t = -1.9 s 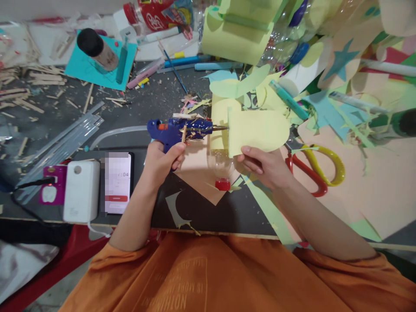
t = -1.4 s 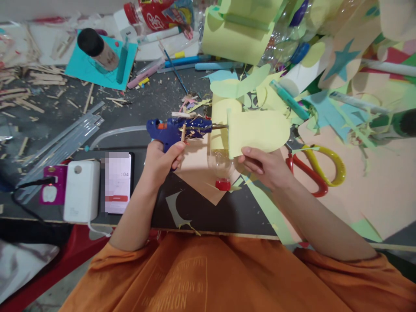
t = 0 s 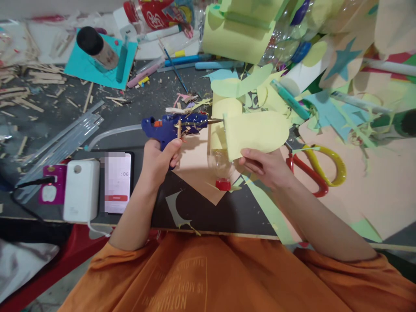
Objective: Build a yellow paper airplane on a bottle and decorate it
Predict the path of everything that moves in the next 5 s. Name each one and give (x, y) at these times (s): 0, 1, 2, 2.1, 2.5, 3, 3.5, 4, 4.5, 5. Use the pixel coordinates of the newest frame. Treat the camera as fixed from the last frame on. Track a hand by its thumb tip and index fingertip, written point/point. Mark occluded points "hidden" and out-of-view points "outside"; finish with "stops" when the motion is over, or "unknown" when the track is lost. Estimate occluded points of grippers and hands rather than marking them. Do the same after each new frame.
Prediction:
blue hot glue gun: (167, 129) (165, 129) (88, 99) (54, 82) (140, 106) stops
yellow paper wing: (255, 133) (255, 133) (256, 133) (256, 132) (261, 129) (231, 161) (166, 120) (170, 126) (175, 129) (178, 130)
left hand: (184, 141)/(169, 151) (184, 138)/(168, 149) (122, 106)/(117, 114) (103, 96)/(97, 103) (133, 109)/(125, 101) (227, 155)/(218, 156) (172, 123)/(163, 123) (171, 130)/(169, 125) (178, 132)/(177, 126) (182, 133)/(180, 124)
right hand: (234, 148)/(239, 164) (236, 149)/(241, 165) (240, 152)/(249, 163) (241, 151)/(246, 163) (244, 147)/(263, 162) (228, 180)/(233, 173) (262, 157)/(249, 161) (239, 133)/(247, 146) (246, 130)/(247, 124) (244, 133)/(246, 119)

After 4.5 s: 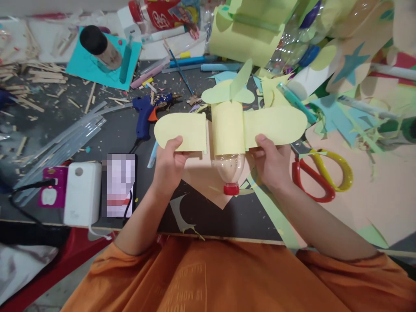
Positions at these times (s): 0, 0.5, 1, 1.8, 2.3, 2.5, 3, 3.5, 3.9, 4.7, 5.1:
left hand: (185, 134)/(183, 129) (188, 136)/(185, 126) (189, 136)/(185, 125) (190, 136)/(185, 124) (190, 136)/(185, 122) (193, 137)/(189, 128) (203, 142)/(197, 155) (208, 146)/(203, 157) (208, 145)/(201, 158) (209, 146)/(201, 159) (211, 146)/(198, 160)
right hand: (254, 134)/(254, 127) (252, 136)/(252, 122) (248, 139)/(251, 123) (248, 139)/(251, 122) (248, 139)/(251, 121) (247, 139)/(251, 120) (238, 146)/(233, 145) (236, 149)/(236, 155) (238, 148)/(231, 150) (234, 148)/(240, 162) (233, 149)/(235, 157)

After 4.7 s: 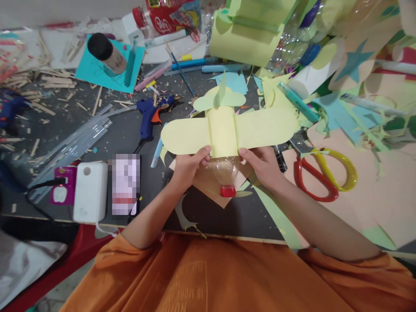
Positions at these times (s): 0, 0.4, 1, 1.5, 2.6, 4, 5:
yellow paper wing: (187, 136) (186, 136) (185, 133) (186, 133) (185, 133) (208, 135) (216, 138)
bottle airplane with yellow paper and red cap: (224, 138) (223, 137) (223, 137) (223, 137) (223, 136) (245, 127) (232, 113)
left hand: (210, 145)/(202, 159) (212, 146)/(200, 160) (210, 145)/(198, 160) (210, 144)/(199, 165) (211, 144)/(200, 167) (153, 123)/(180, 128) (185, 145)/(182, 129)
right hand: (234, 148)/(240, 161) (233, 149)/(235, 156) (231, 151)/(238, 153) (231, 150)/(235, 149) (234, 147)/(240, 155) (268, 120)/(267, 133) unknown

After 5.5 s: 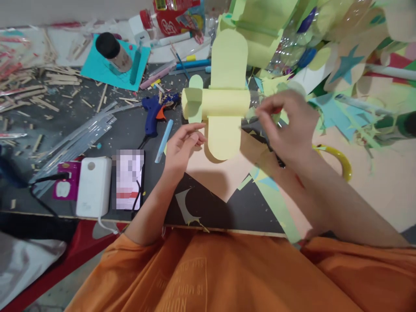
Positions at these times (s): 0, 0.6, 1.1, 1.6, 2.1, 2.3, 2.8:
small peach paper sheet: (216, 166) (216, 166) (214, 160) (192, 157) (181, 155) stops
light green paper scrap: hidden hidden hidden (258, 152) (255, 147) (254, 145) (251, 141)
left hand: (198, 133)/(203, 129) (187, 125)/(191, 128) (228, 174)/(230, 179) (205, 175)/(208, 158) (197, 169)/(196, 152) stops
right hand: (255, 112)/(252, 121) (179, 196)/(178, 195) (237, 180)/(231, 172) (248, 180)/(241, 165) (247, 162)/(240, 152) (230, 150)/(231, 139) (254, 146)/(256, 149)

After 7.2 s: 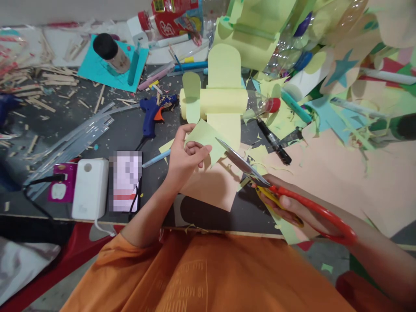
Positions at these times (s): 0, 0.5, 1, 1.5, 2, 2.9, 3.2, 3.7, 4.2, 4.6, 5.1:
light green paper scrap: (206, 139) (202, 136) (208, 135) (223, 150) (224, 150) (223, 151) stops
scissors with red and yellow handles: hidden (285, 184) (285, 178) (285, 172) stops
left hand: (212, 148)/(195, 131) (202, 134)/(193, 136) (203, 137)/(206, 149) (220, 148)/(219, 151) (219, 150)/(220, 143) (210, 154)/(224, 152) (212, 156)/(223, 150) (225, 148)/(223, 150) (227, 153)/(223, 150) (227, 149)/(219, 161) (228, 152)/(221, 160)

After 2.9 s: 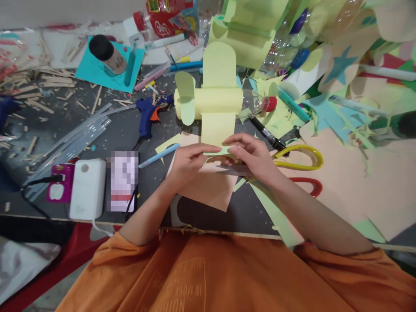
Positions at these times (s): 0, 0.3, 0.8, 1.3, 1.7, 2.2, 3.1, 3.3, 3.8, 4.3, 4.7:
left hand: (206, 155)/(220, 152) (208, 156)/(219, 150) (220, 148)/(219, 151) (222, 154)/(219, 150) (222, 149)/(215, 161) (223, 153)/(217, 160) (220, 152)/(216, 161) (221, 154)/(214, 160) (220, 154)/(214, 161) (222, 155)/(217, 160) (219, 151)/(211, 156)
right hand: (226, 146)/(226, 147) (217, 153)/(226, 157) (217, 154)/(226, 157) (218, 151)/(226, 159) (218, 152)/(227, 158) (217, 155)/(226, 158) (216, 155)/(226, 157) (217, 156)/(225, 158) (217, 159)/(224, 159) (219, 158)/(226, 158) (221, 154)/(228, 158)

